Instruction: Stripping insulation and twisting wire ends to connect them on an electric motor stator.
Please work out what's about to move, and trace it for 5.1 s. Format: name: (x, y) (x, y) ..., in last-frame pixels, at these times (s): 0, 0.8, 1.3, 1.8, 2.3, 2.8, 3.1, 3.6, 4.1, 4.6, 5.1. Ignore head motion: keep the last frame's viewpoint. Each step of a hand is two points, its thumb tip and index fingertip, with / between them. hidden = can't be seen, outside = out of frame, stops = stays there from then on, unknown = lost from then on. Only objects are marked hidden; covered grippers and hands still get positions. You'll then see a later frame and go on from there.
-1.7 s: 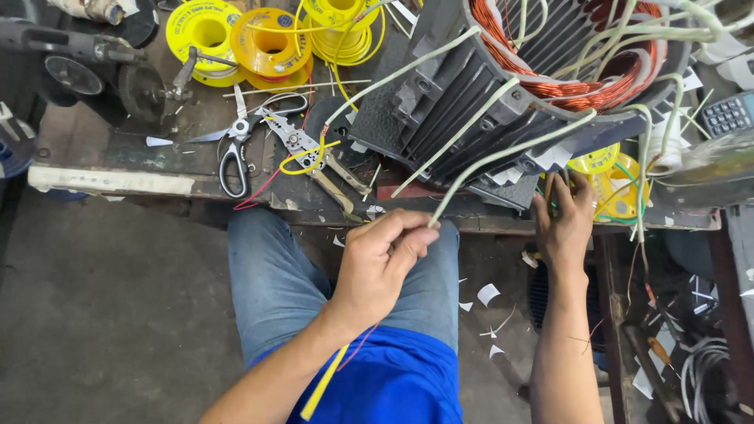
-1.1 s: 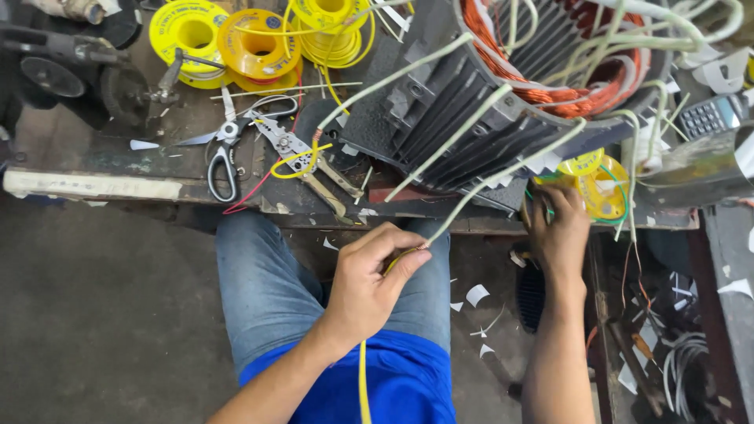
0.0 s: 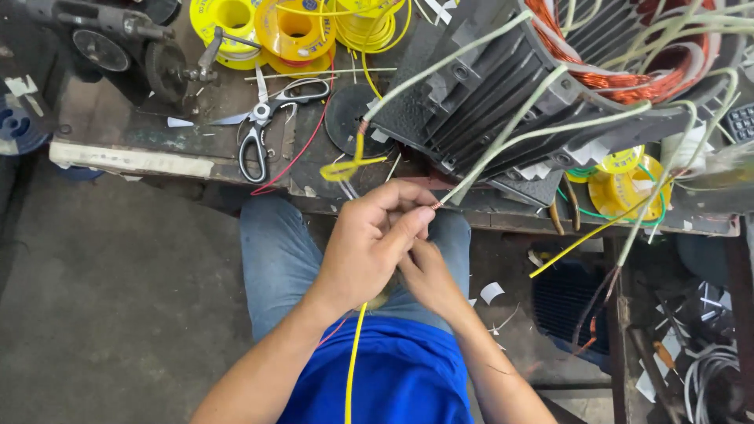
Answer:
wire stripper with beige handles: (352, 194) (486, 303) (519, 280) (479, 265) (476, 261) (477, 264) (475, 262) (477, 265) (581, 211) (558, 204) (621, 208)
yellow wire with copper end: (353, 353) (370, 338) (358, 347) (353, 362) (348, 354) (333, 350) (337, 346) (323, 344) (382, 336) (408, 329) (397, 329)
left hand: (429, 211)/(436, 199) (454, 240)/(459, 236) (439, 217)/(453, 217) (442, 215)/(454, 217) (446, 222)/(461, 226) (450, 229)/(461, 237) (448, 226)/(457, 237) (448, 233)/(457, 237) (449, 247)/(468, 251) (455, 248)/(478, 247) (452, 247)/(471, 245)
right hand: (397, 247)/(387, 249) (479, 341)/(462, 324) (469, 324)/(487, 252) (466, 285)/(468, 238) (464, 284)/(460, 264) (458, 291)/(449, 272) (458, 284)/(451, 270) (463, 288)/(455, 273) (543, 227)/(573, 190) (525, 203)/(562, 170) (631, 232)/(634, 217)

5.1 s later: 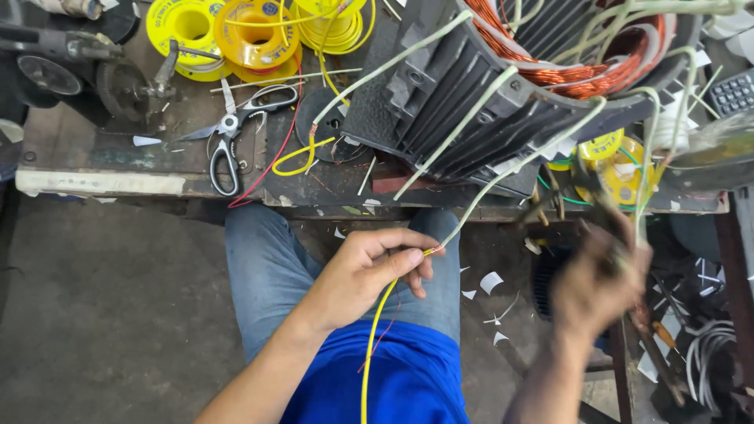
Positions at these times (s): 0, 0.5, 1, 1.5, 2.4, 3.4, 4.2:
wire stripper with beige handles: (595, 200) (405, 221) (335, 165) stops
yellow wire with copper end: (370, 344) (416, 368) (405, 360) (483, 371) (595, 380) (679, 247) (589, 224)
left hand: (421, 255)/(442, 250) (453, 301)/(475, 288) (436, 282)/(461, 276) (491, 292)/(506, 285) (515, 287)/(506, 286) (530, 246)/(529, 235) (491, 284)/(528, 261)
right hand: (605, 225)/(609, 208) (444, 232)/(431, 219) (369, 175)/(386, 153) (467, 333)/(488, 307) (545, 299)/(535, 296) (503, 281)/(506, 266) (531, 246)/(511, 256)

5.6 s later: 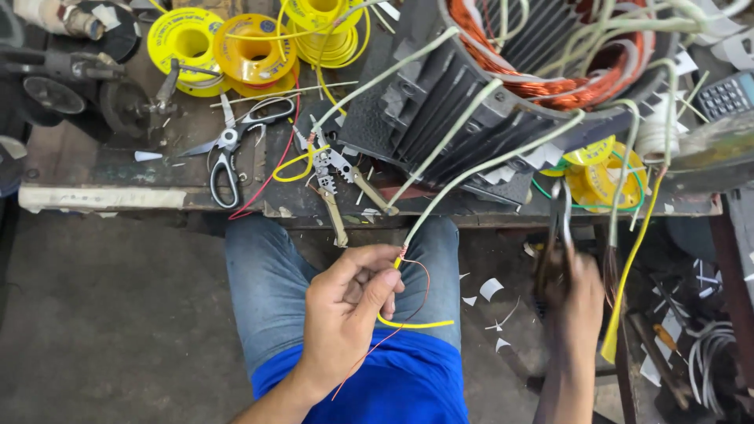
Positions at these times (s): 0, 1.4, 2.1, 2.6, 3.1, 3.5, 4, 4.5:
side cutters with brown handles: (558, 241) (502, 351) (477, 342) (477, 339) (473, 337) (476, 338) (460, 321) (443, 291)
yellow wire with copper end: (392, 324) (451, 338) (528, 323) (522, 329) (514, 317) (510, 311) (493, 342) (490, 345)
left hand: (394, 275)/(401, 252) (445, 272)/(451, 264) (457, 269)/(461, 259) (454, 270)/(460, 262) (451, 269)/(457, 262) (455, 270)/(462, 268) (420, 269)/(438, 242) (435, 264)/(448, 259)
right hand: (562, 276)/(552, 261) (528, 403)/(481, 394) (500, 368)/(460, 392) (496, 361)/(473, 393) (491, 363)/(466, 389) (491, 358)/(478, 395) (471, 341)/(463, 371) (446, 315)/(441, 339)

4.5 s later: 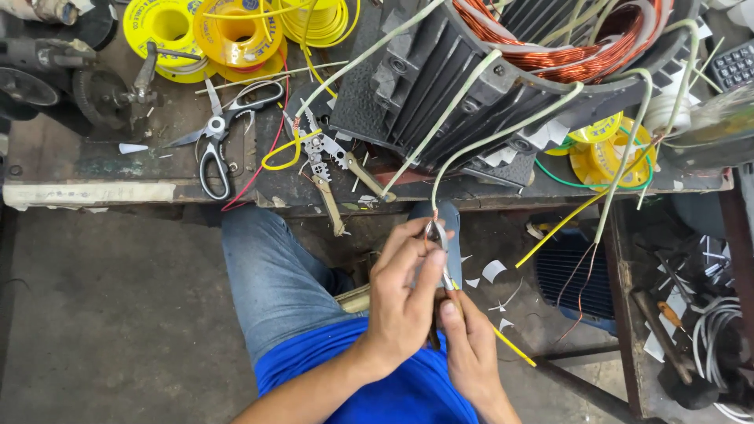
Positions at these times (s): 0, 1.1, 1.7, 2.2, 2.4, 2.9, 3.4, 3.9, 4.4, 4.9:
wire stripper with beige handles: (330, 163) (330, 163) (330, 163) (330, 163) (330, 163) (330, 163) (323, 155) (367, 198) (467, 336) (466, 341)
side cutters with brown handles: (445, 283) (454, 304) (412, 313) (625, 167) (617, 160) (588, 139) stops
yellow wire with copper end: (495, 332) (498, 303) (498, 303) (503, 293) (459, 334) (419, 311) (409, 338) (395, 353) (388, 302) (417, 351)
left hand: (436, 253)/(450, 247) (204, 171)/(219, 172) (213, 94)/(216, 102) (464, 260)/(482, 242) (444, 258)/(463, 249) (408, 253)/(424, 243) (417, 304)/(426, 290) (394, 291)/(406, 279) (408, 295)/(411, 287) (419, 321)/(429, 298)
right hand: (449, 303)/(444, 327) (447, 313)/(437, 314) (416, 324)/(413, 319) (596, 172)/(594, 185) (596, 118)/(607, 115) (423, 253)/(414, 233) (312, 180)/(323, 142) (376, 226)/(376, 186) (447, 363)/(436, 334) (468, 358)/(470, 304)

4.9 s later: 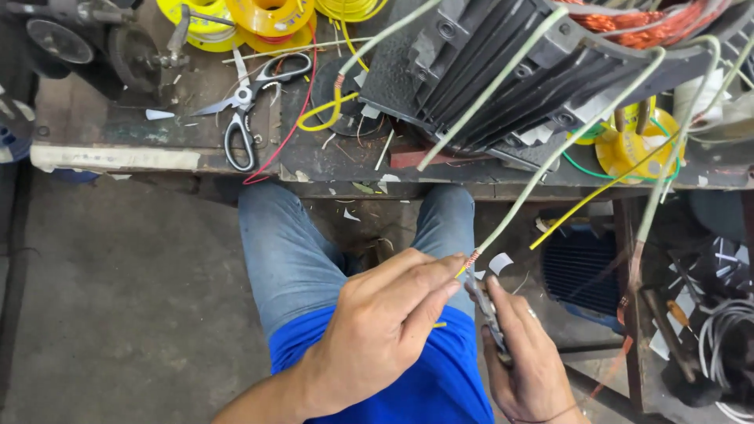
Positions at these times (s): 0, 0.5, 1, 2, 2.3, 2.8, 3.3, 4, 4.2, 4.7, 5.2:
wire stripper with beige handles: (489, 316) (483, 316) (477, 312) (465, 309) (465, 309) (463, 306) (460, 306) (459, 302) (461, 307) (429, 236) (320, 126)
yellow wire with copper end: (438, 324) (437, 332) (426, 349) (413, 333) (412, 332) (409, 329) (405, 329) (403, 326) (404, 327) (419, 332) (402, 314)
left hand: (454, 286)/(466, 263) (454, 283)/(463, 259) (449, 283)/(458, 260) (441, 276)/(446, 253) (439, 275)/(449, 245) (437, 272)/(454, 248) (435, 270)/(453, 247) (432, 265)/(453, 246) (435, 268)/(457, 247) (428, 250)/(442, 232) (412, 226)/(422, 219)
right hand: (487, 334)/(493, 281) (473, 329)/(480, 283) (461, 326)/(469, 280) (449, 330)/(447, 293) (451, 332)/(447, 294) (448, 329)/(442, 293) (445, 328)/(441, 289) (448, 319)/(445, 288) (449, 323)/(444, 289) (424, 264)/(420, 248) (329, 142)/(324, 100)

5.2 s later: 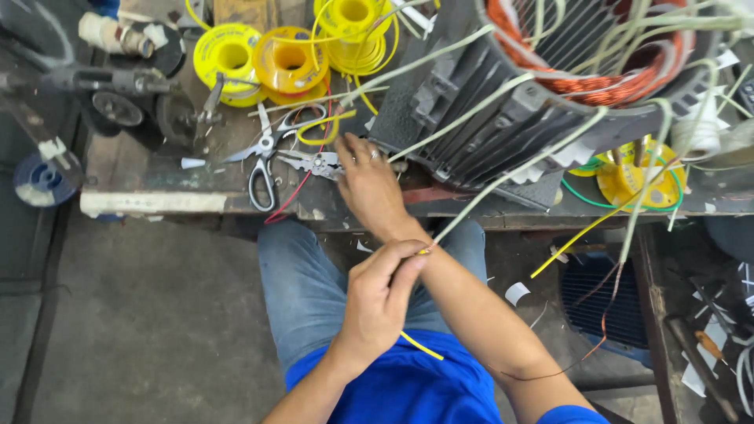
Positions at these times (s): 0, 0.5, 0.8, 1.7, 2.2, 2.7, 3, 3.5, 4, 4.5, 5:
motor stator with copper windings and sleeved leads: (556, 82) (556, 82) (556, 82) (565, 65) stops
yellow wire with copper end: (412, 342) (420, 320) (454, 256) (377, 257) stops
yellow wire piece: hidden outside outside outside outside outside outside (193, 59) (185, 256) (299, 208) (346, 233)
dark textured base plate: (397, 120) (397, 120) (397, 120) (397, 120) (415, 167) stops
left hand: (419, 258)/(429, 251) (427, 280)/(438, 271) (444, 265)/(452, 252) (405, 300)/(393, 304) (271, 178)/(281, 172) outside (256, 26)/outside (234, 6)/outside (101, 266)/(93, 248) (298, 226)/(310, 217) (345, 250)/(353, 243)
right hand: (342, 180)/(337, 143) (531, 277)/(523, 302) (568, 285)/(561, 282) (476, 164)/(561, 147) (538, 188)/(640, 151) (495, 293)/(499, 281) (462, 302)/(459, 293) (453, 300)/(447, 286) (514, 286)/(503, 249) (495, 271)/(481, 270) (544, 280)/(530, 270)

